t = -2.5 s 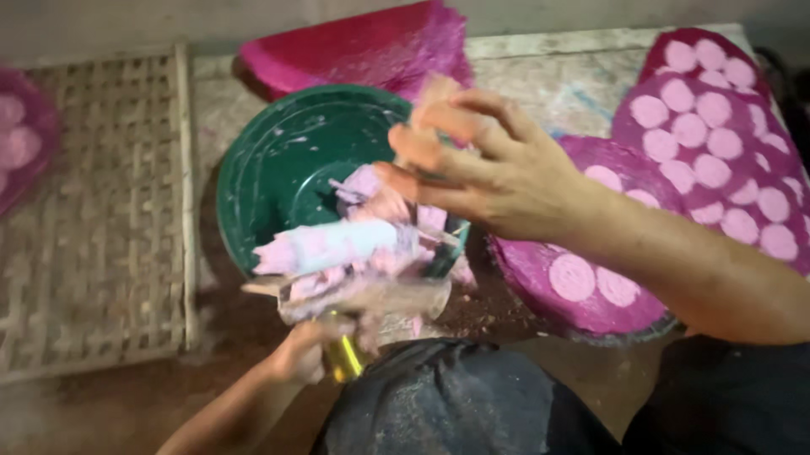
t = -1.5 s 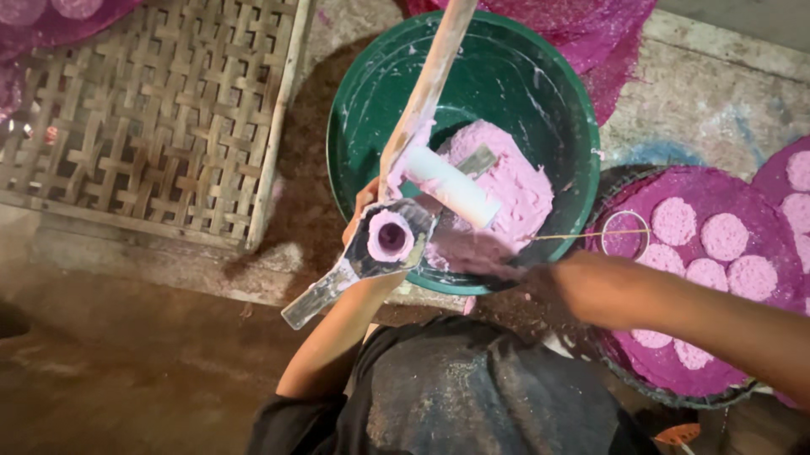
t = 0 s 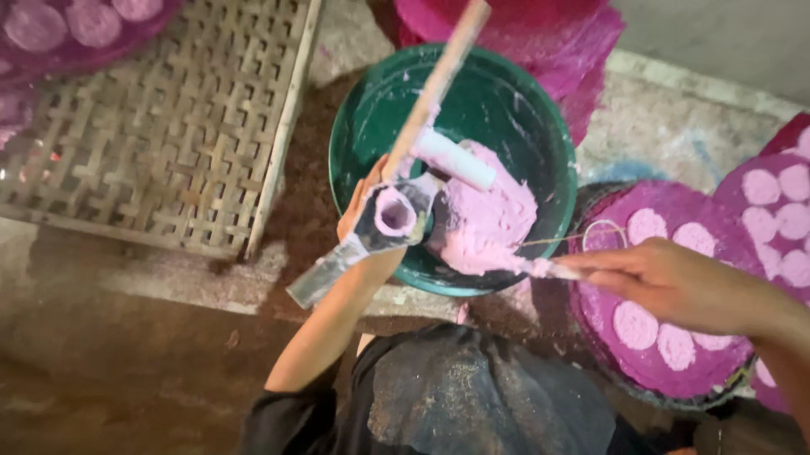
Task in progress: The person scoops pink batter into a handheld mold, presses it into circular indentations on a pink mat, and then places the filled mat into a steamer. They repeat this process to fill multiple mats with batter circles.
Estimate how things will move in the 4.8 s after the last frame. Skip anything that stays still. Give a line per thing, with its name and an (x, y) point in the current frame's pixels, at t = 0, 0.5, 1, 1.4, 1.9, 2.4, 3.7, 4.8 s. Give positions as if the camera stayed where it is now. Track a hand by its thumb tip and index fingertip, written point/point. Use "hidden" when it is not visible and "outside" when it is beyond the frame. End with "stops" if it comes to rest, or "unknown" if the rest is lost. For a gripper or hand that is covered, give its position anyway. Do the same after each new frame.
wooden dough press with brass nozzle: (399, 202) (434, 228) (425, 216) (423, 203) (407, 194) (369, 161) (616, 248) (806, 365)
flat batter spatula: (532, 265) (477, 244) (464, 247) (464, 220) (492, 207) (459, 187) (450, 210) (450, 210)
left hand: (426, 212)/(399, 171) (453, 264)/(454, 213) (448, 234)/(449, 182) (442, 228)/(441, 164) (426, 208)/(414, 141) (396, 182)/(382, 137) (534, 293)/(552, 277) (601, 194)/(592, 175)
right hand: (594, 285)/(566, 273) (504, 273)/(486, 247) (494, 260)/(493, 244) (513, 249)/(507, 233) (603, 232)/(569, 209) (554, 232)/(523, 194) (761, 241)/(687, 148) (787, 454)/(761, 350)

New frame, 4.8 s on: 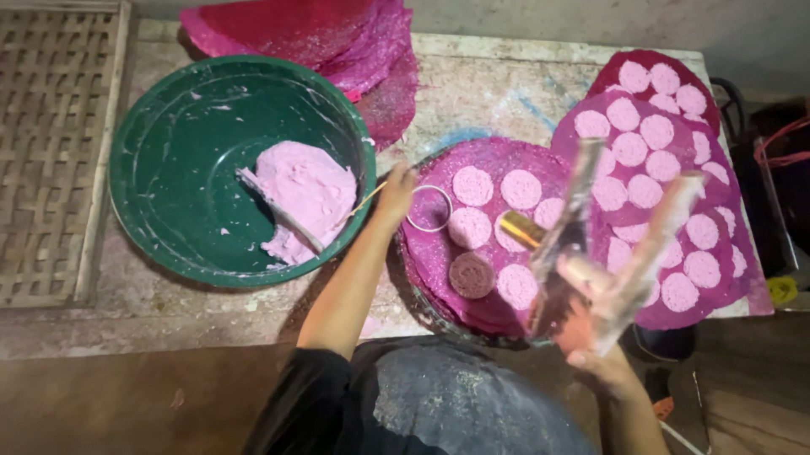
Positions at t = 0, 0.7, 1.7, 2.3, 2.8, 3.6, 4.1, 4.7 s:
wooden dough press with brass nozzle: (586, 272) (529, 264) (477, 275) (484, 271) (497, 274) (580, 247) (609, 228) (424, 82)
small ring mold: (428, 209) (428, 209) (428, 209) (428, 209) (428, 209) (450, 296) (456, 297) (347, 302)
left hand: (426, 166)/(423, 152) (407, 290)/(383, 261) (377, 203)/(396, 205) (394, 186)/(414, 191) (408, 196)/(428, 197) (456, 299)/(430, 239) (466, 325)/(440, 263) (360, 325)/(324, 277)
right hand: (571, 358)/(564, 270) (584, 330)/(528, 289) (532, 295)/(511, 329) (524, 293)/(518, 320) (535, 292)/(534, 334) (622, 306)/(566, 253) (635, 288)/(583, 230) (395, 96)/(419, 92)

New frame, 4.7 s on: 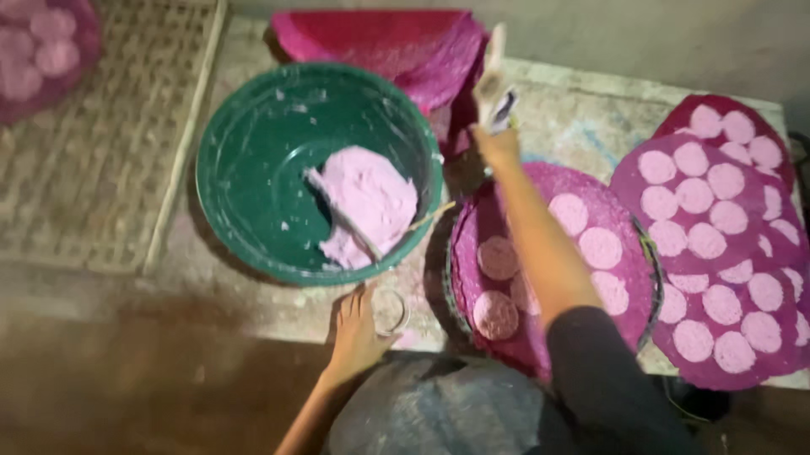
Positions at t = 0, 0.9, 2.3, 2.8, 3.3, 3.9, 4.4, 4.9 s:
wooden dough press with brass nozzle: (494, 104) (477, 103) stops
magenta mesh mat with nine raw batter rounds: (551, 259) (551, 259) (567, 254) (699, 150) stops
left hand: (398, 335)/(370, 282) (427, 255)/(431, 238) (492, 201)/(487, 192) (651, 108)/(640, 96) (702, 173)/(697, 159) (566, 312)/(557, 298) outside outside
right hand: (466, 116)/(489, 114) (643, 300)/(661, 290) (667, 224)/(659, 226) outside (782, 279)/(778, 261) outside outside outside

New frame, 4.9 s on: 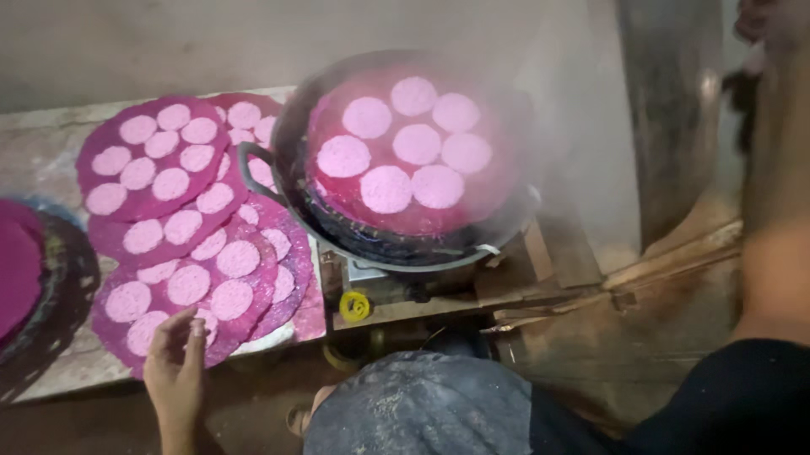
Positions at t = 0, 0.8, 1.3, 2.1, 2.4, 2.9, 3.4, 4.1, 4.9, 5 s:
large metal steamer lid: (465, 165) (559, 178) (564, 173) (560, 158) (560, 158) hidden hidden hidden hidden hidden
dark steamer basket with string handles: (405, 190) (405, 190) (405, 190) (410, 185) (408, 185) (202, 298) outside outside outside outside
red mesh mat with eight rounds: (411, 145) (411, 145) (411, 145) (411, 145) (406, 148) (193, 240) outside outside outside outside
left hand: (200, 326)/(194, 311) (229, 263)/(227, 252) (248, 164)/(282, 176) (229, 28)/(244, 27) (275, 9)/outside unknown
right hand: outside (615, 146)/(596, 152) (617, 164)/(614, 163) (537, 215)/(522, 222) (523, 107)/(512, 110) unknown

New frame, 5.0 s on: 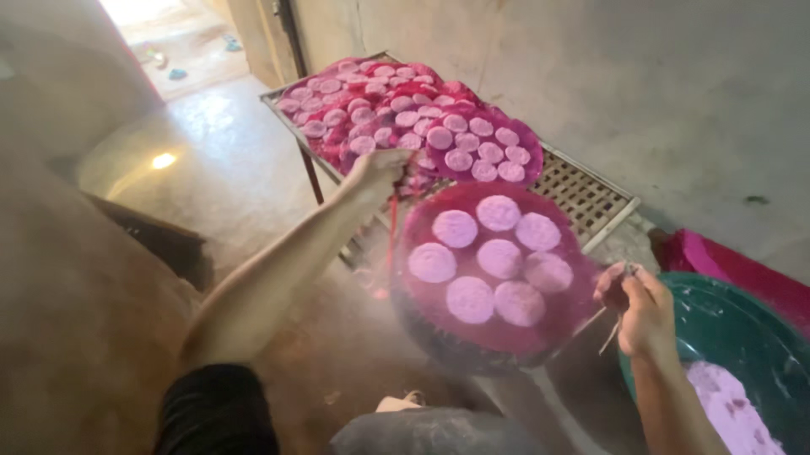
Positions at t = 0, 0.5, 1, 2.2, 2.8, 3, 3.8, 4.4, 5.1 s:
dark steamer basket with string handles: (494, 303) (487, 263) (462, 219) stops
red mesh mat with eight rounds: (497, 265) (509, 258) (516, 282) (522, 131) (498, 141) stops
purple mesh mat with nine rounds: hidden hidden hidden (490, 246) (490, 246) (494, 259) (398, 152) stops
black woven tray with green string: hidden hidden hidden hidden hidden hidden (499, 261) (483, 267) (673, 297)
left hand: (407, 170)/(423, 165) (393, 173)/(406, 165) (444, 195)/(453, 188) (498, 64)/(498, 65) (442, 214)/(449, 204) (447, 215)/(448, 207) (372, 112)/(372, 106) (418, 231)/(424, 221) (597, 231)/(614, 223)
right hand: (631, 280)/(616, 276) (625, 337)/(615, 331) (593, 331)/(610, 330) (593, 132)/(607, 132) (573, 352)/(591, 363) (576, 369)/(587, 379) (496, 251)/(514, 247) (529, 354)/(544, 371) (742, 423)/(740, 426)

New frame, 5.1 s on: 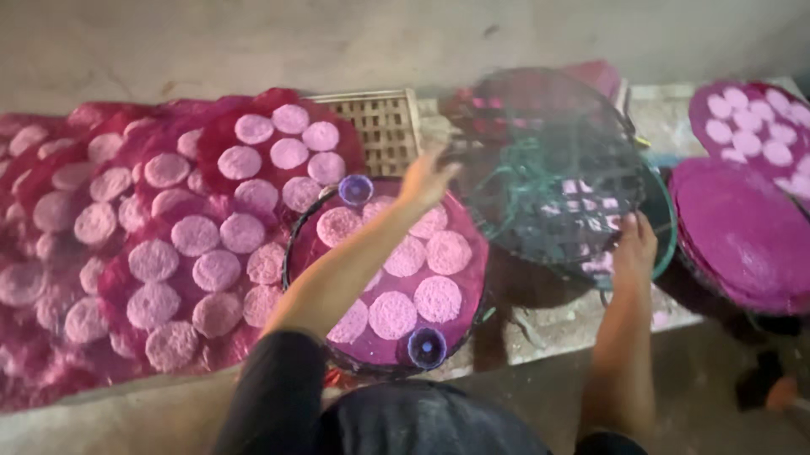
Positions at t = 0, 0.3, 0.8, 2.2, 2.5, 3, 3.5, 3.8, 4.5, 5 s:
black woven tray with green string: (544, 171) (560, 176) (555, 167) stops
small blue spacer cup: (356, 191) (356, 191) (352, 187) (447, 339) (556, 307) hidden hidden hidden hidden hidden
small blue spacer cup: (427, 348) (427, 348) (427, 348) (448, 348) (557, 313) hidden hidden hidden hidden hidden
pink mesh mat with nine rounds: (395, 272) (395, 272) (395, 272) (395, 272) (395, 272) (395, 272) (400, 256) (387, 241) outside outside
left hand: (459, 168)/(456, 146) (492, 151)/(482, 134) (316, 300)/(293, 272) (440, 328)/(435, 315) (343, 288)/(340, 278) (308, 272)/(292, 259) (325, 253)/(319, 239) (302, 248)/(298, 217) outside (291, 297)/(278, 277)
right hand: (629, 210)/(621, 207) (627, 190)/(641, 186) (340, 206)/(340, 154) (432, 353)/(457, 310) (533, 309)/(560, 289) (494, 262)/(503, 240) (477, 213)/(481, 207) (450, 180)/(458, 181) (111, 168)/(100, 132) (488, 257)/(498, 238)

